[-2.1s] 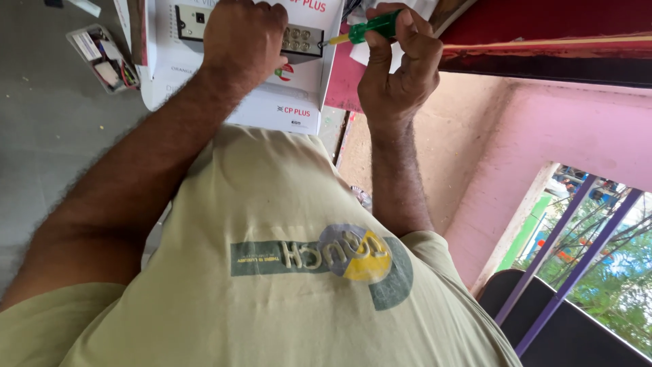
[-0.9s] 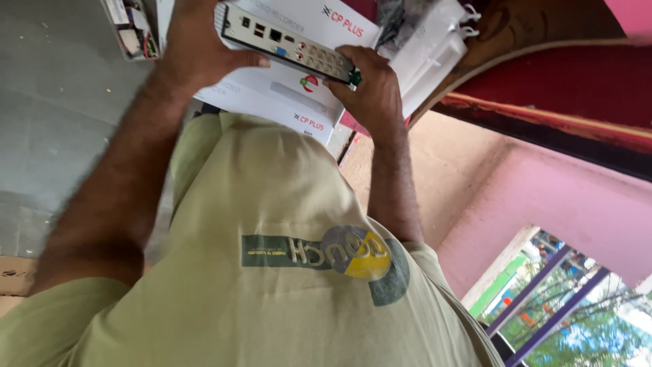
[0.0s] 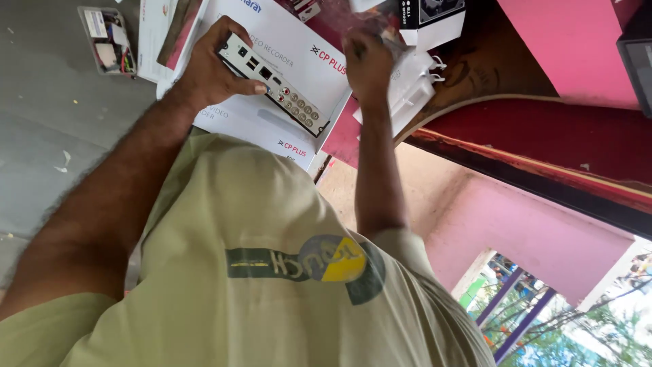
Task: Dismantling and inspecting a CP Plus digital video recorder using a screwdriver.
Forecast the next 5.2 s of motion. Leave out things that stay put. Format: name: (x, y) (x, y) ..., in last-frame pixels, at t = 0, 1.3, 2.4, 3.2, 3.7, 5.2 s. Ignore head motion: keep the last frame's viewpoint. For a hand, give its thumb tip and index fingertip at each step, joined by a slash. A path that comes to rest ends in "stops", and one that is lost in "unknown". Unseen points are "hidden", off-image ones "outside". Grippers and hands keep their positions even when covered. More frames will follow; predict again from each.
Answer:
green and yellow screwdriver: hidden (356, 15) (263, 57) (287, 36) (281, 44) (235, 42)
left hand: (266, 93)/(248, 48) (273, 101)/(255, 52) (279, 98)/(264, 49) (278, 100)/(260, 46) (279, 100)/(259, 51) (276, 98)/(257, 43)
right hand: (342, 42)/(343, 39) (349, 7)/(348, 3) (242, 57)/(243, 45) (284, 48)/(277, 25) (284, 55)/(304, 25) (239, 54)/(232, 46)

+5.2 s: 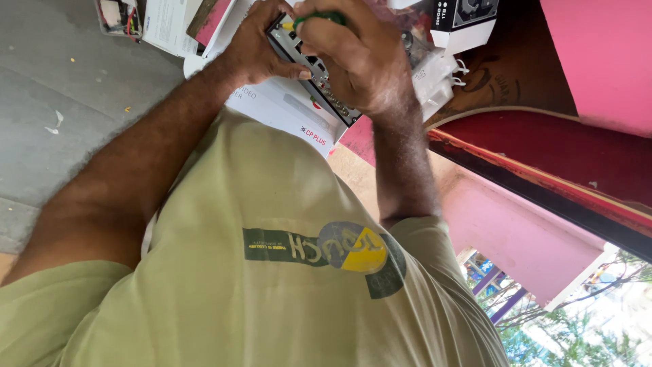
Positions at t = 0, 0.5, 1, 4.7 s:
green and yellow screwdriver: (311, 20) (300, 17) (289, 13) (300, 13)

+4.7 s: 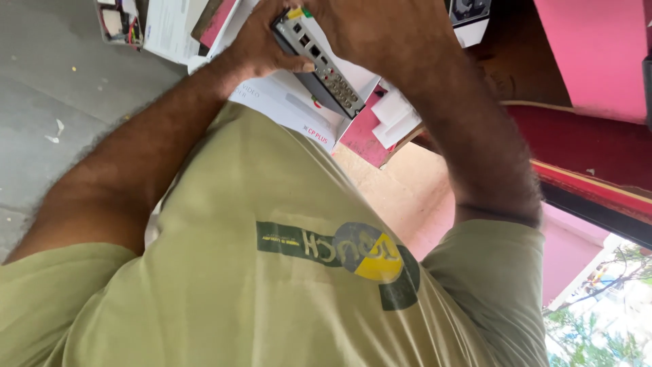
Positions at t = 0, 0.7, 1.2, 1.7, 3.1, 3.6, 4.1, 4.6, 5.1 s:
black digital video recorder: (318, 65) (321, 67) (324, 63) (331, 66) (320, 41) (322, 34) (302, 42) (320, 96) (335, 102)
green and yellow screwdriver: (304, 12) (310, 10) (316, 8) hidden (404, 50) (404, 80) (404, 118) (363, 157) (367, 146)
left hand: (314, 73)/(304, 22) (315, 72)/(309, 22) (317, 69)/(308, 20) (315, 72)/(313, 24) (295, 51)/(292, 5) (291, 44)/outside outside (286, 49)/(279, 58) (293, 65)/(279, 60)

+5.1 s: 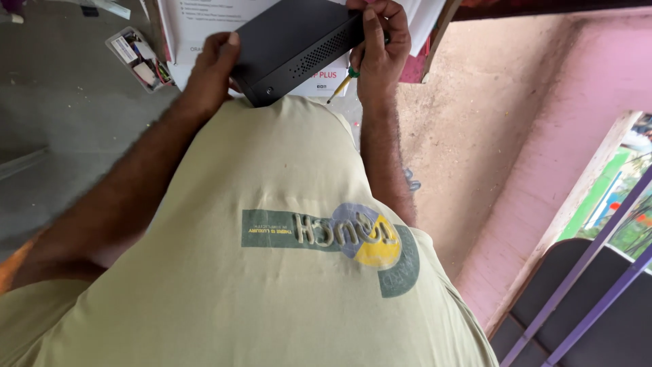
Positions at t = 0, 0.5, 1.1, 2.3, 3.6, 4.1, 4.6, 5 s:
black digital video recorder: (295, 46) (291, 39) (269, 23) (219, 50) (224, 38) (251, 26) (261, 24) (259, 26)
green and yellow screwdriver: (352, 73) (349, 60) (284, 52) (241, 46) (243, 8) outside outside outside
left hand: (232, 37)/(231, 38) (275, 102)/(251, 44) (256, 71)/(233, 33) (243, 66)/(226, 25) (251, 61)/(229, 25) (245, 54)/(226, 15) (244, 54)/(227, 13) (244, 56)/(224, 18)
right hand: (372, 12)/(368, 11) outside (252, 57)/(248, 49) (226, 49)/(225, 40) (229, 31)/(230, 29) (265, 1)/outside outside outside

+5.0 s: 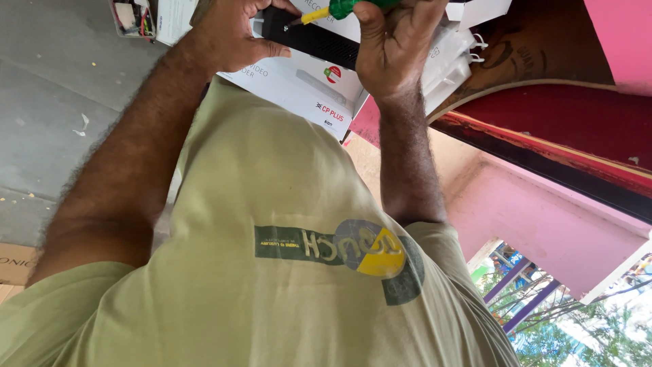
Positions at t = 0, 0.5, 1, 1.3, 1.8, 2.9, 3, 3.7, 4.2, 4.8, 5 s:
black digital video recorder: (319, 42) (319, 42) (317, 41) (315, 41) (316, 39) (304, 30) (301, 28) (293, 21) (296, 22) (279, 19) (288, 20)
green and yellow screwdriver: (341, 8) (340, 11) (332, 10) (331, 16) (335, 12) (296, 19) (295, 32) (295, 24) (295, 18) (324, 30) (335, 35)
left hand: (291, 57)/(292, 17) (291, 56)/(295, 14) (291, 58)/(294, 14) (290, 56)/(296, 15) (290, 56)/(294, 13) (285, 49)/(288, 6) (287, 48)/(289, 6) (291, 47)/(290, 2) stops
right hand: (361, 3)/outside (355, 10)/outside (340, 17)/outside (328, 28)/outside (335, 27)/outside (310, 34)/outside (316, 15)/outside unknown

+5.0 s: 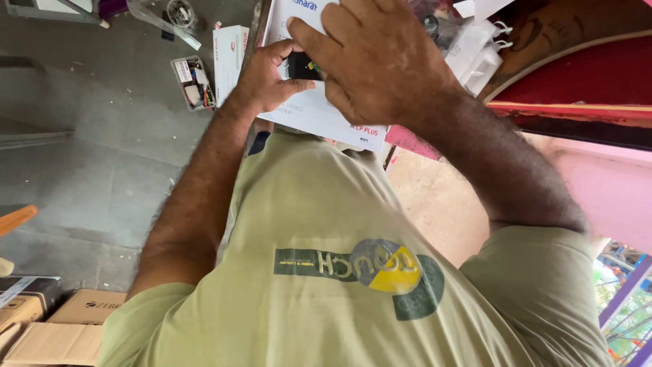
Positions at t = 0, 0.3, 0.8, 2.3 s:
right hand: (316, 77)/(297, 23) (307, 78)/(291, 34) (314, 101)/(316, 75) (317, 71)/(340, 55)

